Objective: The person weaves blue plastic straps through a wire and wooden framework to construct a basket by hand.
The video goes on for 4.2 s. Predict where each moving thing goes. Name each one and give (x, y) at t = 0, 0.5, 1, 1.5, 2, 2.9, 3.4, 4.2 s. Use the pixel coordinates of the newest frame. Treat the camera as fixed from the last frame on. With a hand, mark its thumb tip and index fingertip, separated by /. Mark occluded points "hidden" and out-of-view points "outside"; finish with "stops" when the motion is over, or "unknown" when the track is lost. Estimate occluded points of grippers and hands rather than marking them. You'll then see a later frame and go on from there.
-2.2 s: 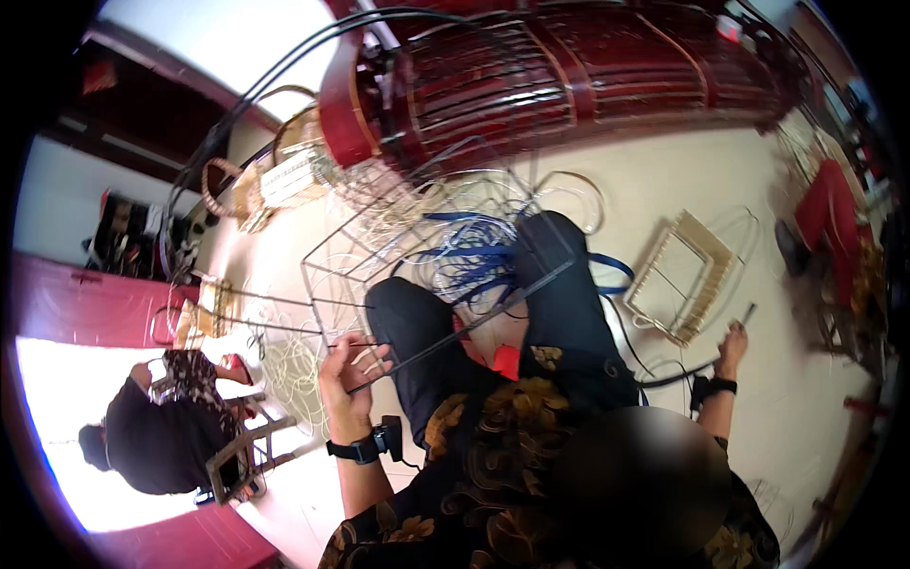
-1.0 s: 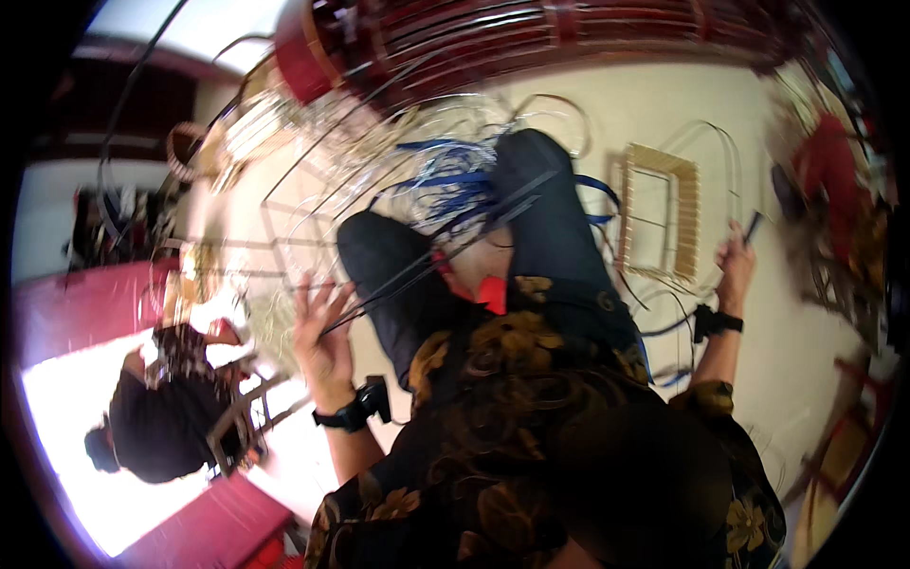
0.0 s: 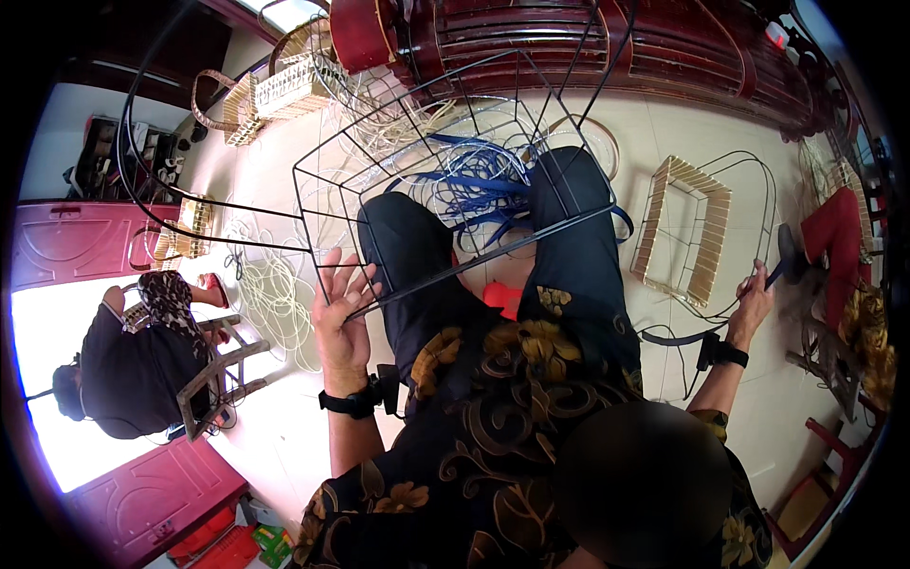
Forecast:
bare black wire basket frame: (448, 178) (446, 179) (438, 182) (433, 186) (444, 181) (428, 174) (427, 176) (443, 177)
short blue plastic strap: (697, 336) (701, 334) (703, 331) (698, 333) (692, 330) (705, 313) (701, 317) (694, 323)
right hand: (762, 265)/(755, 261) (759, 257)/(750, 254) (752, 259)/(741, 258) (748, 258)/(738, 258) (744, 258)/(737, 261) (747, 250)/(739, 250) (749, 250)/(740, 247) (742, 250)/(732, 247)

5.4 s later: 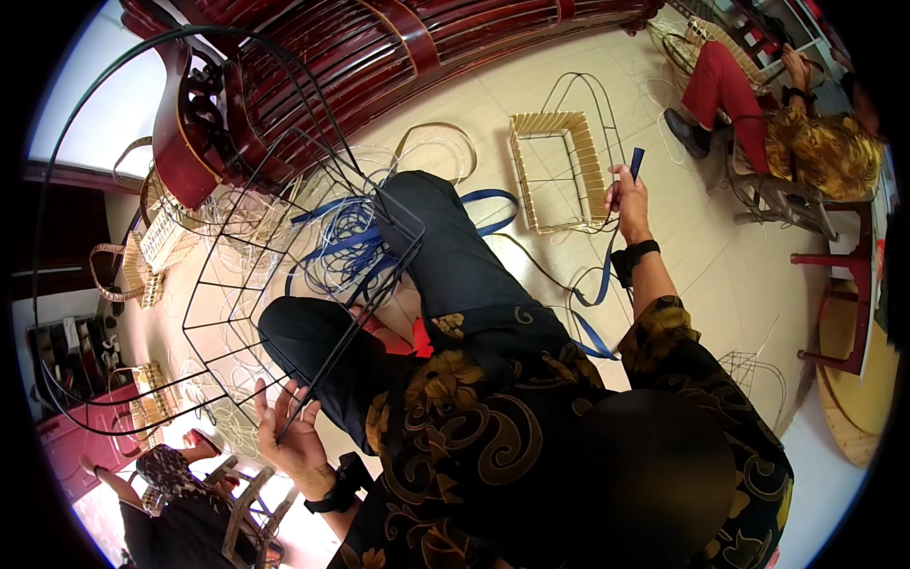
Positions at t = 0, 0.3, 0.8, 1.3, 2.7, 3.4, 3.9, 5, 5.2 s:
bare black wire basket frame: (291, 277) (293, 280) (295, 277) (294, 278) (294, 223) (448, 157) (529, 176) (498, 200) (498, 195)
short blue plastic strap: (610, 256) (608, 257) (612, 254) (629, 247) (618, 246) (693, 216) (727, 227) (637, 241) (626, 166)
left hand: (267, 412)/(263, 378) (267, 413)/(263, 380) (266, 412)/(263, 378) (268, 411)/(263, 378) (221, 366)/(216, 333) (264, 223)/(271, 195) (353, 142)/(345, 127) (489, 241)/(499, 231) (489, 241)/(500, 233)
right hand: (624, 167)/(611, 171) (624, 165)/(609, 171) (624, 166)/(611, 175) (659, 162)/(650, 173) (627, 158)/(619, 169) (733, 144)/(704, 134) (743, 206)/(727, 183) (626, 170)/(642, 169) (609, 168)/(619, 174)

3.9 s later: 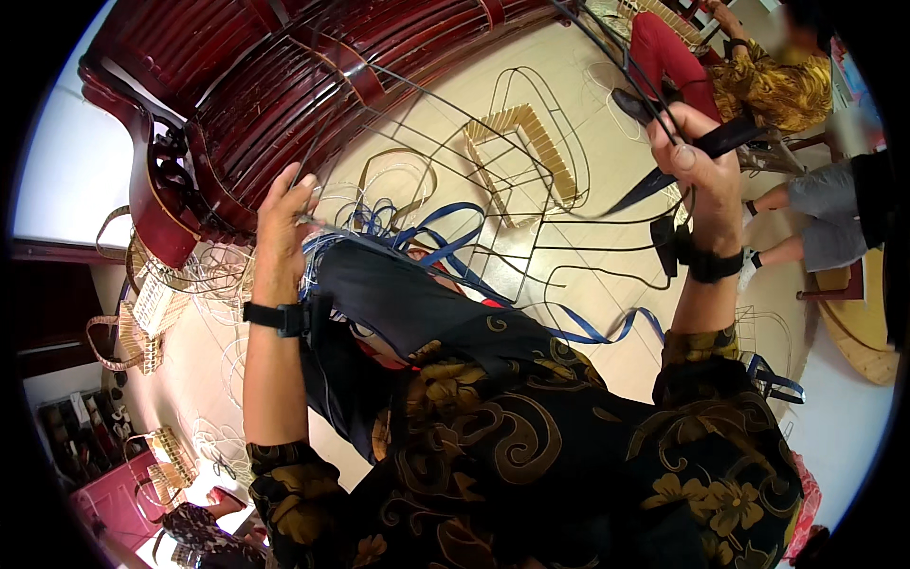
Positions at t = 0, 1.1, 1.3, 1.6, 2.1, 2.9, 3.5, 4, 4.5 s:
bare black wire basket frame: (462, 178) (450, 207) (449, 202) (449, 197) (444, 187) (451, 191) stops
partly woven tan basket: (520, 162) (520, 162) (521, 157) (533, 168) (532, 154) (523, 144) (528, 149) (534, 148) (536, 147)
short blue plastic strap: (661, 176) (601, 220) (576, 151) (597, 157) (622, 182) (608, 178) (604, 147) (586, 235) (603, 232)
left hand: (308, 180)/(301, 168) (447, 247)/(457, 237) (447, 247)/(457, 238) (455, 245)/(465, 238) (478, 251)/(487, 242) (461, 252)/(472, 245) (456, 253)/(467, 243) stops
right hand: (670, 151)/(653, 135) (575, 155)/(591, 151) (560, 157)/(572, 161) (580, 161)/(587, 165) (597, 176)/(608, 181) (582, 172)/(595, 174) (584, 148)/(592, 149) (575, 147)/(588, 149) (585, 166)/(592, 167)

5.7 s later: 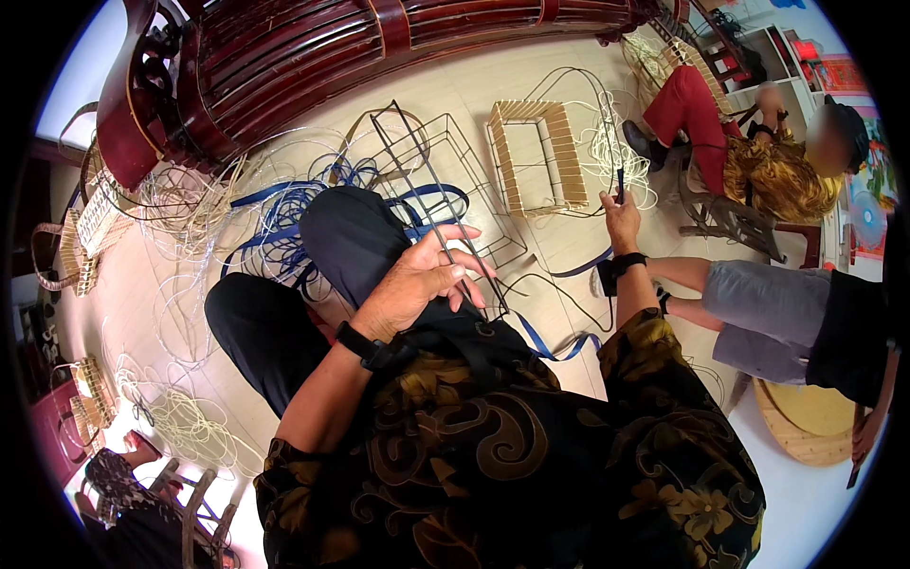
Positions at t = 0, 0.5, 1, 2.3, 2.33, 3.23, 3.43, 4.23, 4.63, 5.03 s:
bare black wire basket frame: (448, 199) (448, 203) (455, 208) (524, 144) (528, 142) (521, 149) stops
partly woven tan basket: (536, 156) (571, 153) stops
short blue plastic strap: (594, 262) (571, 243) (575, 211) (576, 223) (578, 223) (543, 257) (544, 260) (504, 310) (460, 289) (434, 290)
left hand: (467, 265)/(475, 235) (471, 269)/(480, 236) (442, 243)/(447, 212) (374, 235)/(380, 216) (375, 234)/(381, 214) (374, 231)/(380, 211) (372, 229)/(376, 212) (367, 233)/(374, 214) (194, 318)/(183, 220) unknown
right hand: (603, 194)/(618, 190) (553, 239)/(544, 242) (549, 210)/(556, 205) (591, 145)/(594, 153) (590, 144)/(594, 151) (563, 195)/(583, 191) (559, 201)/(573, 204) (523, 239)/(535, 226) (374, 330)/(368, 314) (377, 341)/(370, 326)

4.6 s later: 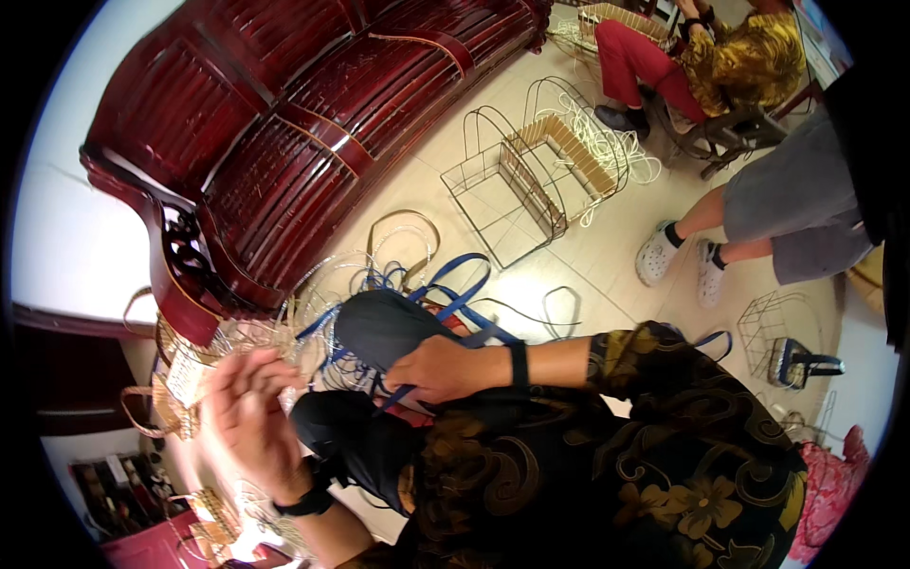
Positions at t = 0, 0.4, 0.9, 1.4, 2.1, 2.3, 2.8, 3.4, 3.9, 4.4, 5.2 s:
short blue plastic strap: (469, 341) (458, 350) (448, 366) (452, 359) (454, 358) (453, 355) (437, 373) (403, 386) (386, 408) (379, 435) (379, 410)
left hand: (248, 397)/(232, 350) outside/(211, 539) outside/(306, 563) (309, 442)/(276, 413) (349, 435)/(343, 420) (391, 429)/(381, 410) (366, 447)/(369, 433) (318, 482)/(324, 473) (301, 499)/(312, 495) (288, 510)/(296, 511) (290, 482)/(299, 487)
right hand: (408, 395)/(401, 385) (427, 405)/(417, 395) (429, 402)/(412, 394) (429, 402)/(416, 394) (425, 406)/(419, 395) (422, 408)/(417, 399) (416, 403)/(413, 391) (487, 312)/(490, 304) (492, 290)/(490, 287) (500, 314)/(513, 316) (488, 300)/(508, 309)

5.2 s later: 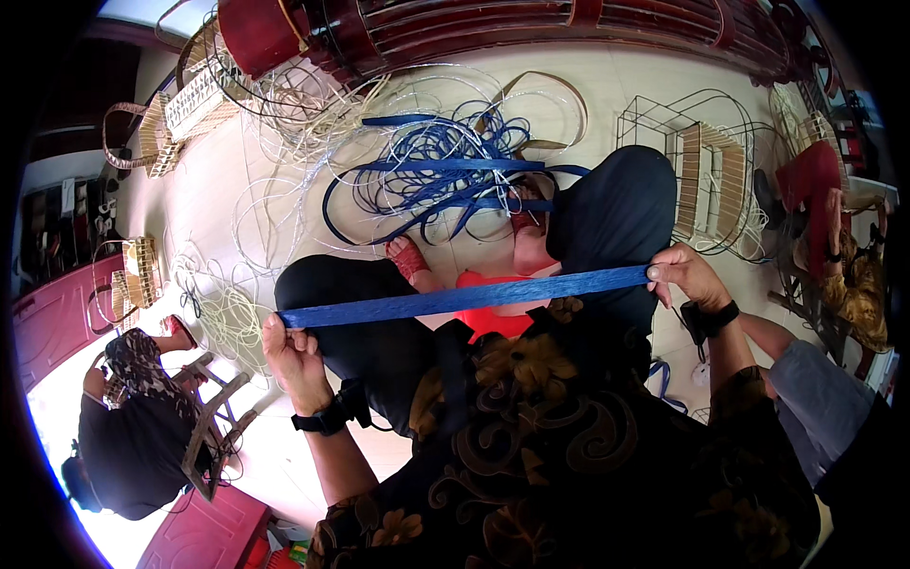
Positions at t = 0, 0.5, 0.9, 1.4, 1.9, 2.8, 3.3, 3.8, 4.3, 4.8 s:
short blue plastic strap: (466, 297) (469, 290) (460, 292) (484, 282) (460, 260) (460, 327) (453, 333) (461, 367) (398, 390) (419, 365)
left hand: (271, 315)/(280, 328) (269, 309)/(278, 324) (271, 313)/(279, 320) (256, 316)/(271, 321) (262, 295)/(274, 280) (291, 328)/(299, 349) (326, 365)/(335, 355) (390, 366)/(419, 352) (255, 390)/(281, 384) (280, 354)/(299, 353)
right hand: (650, 268)/(653, 288) (652, 259)/(657, 282) (656, 258)/(662, 281) (637, 258)/(634, 276) (609, 292)/(604, 302) (593, 335)/(587, 338) (577, 333)/(577, 306) (489, 368)/(493, 356) (549, 371)/(554, 363) (558, 351)/(560, 346)

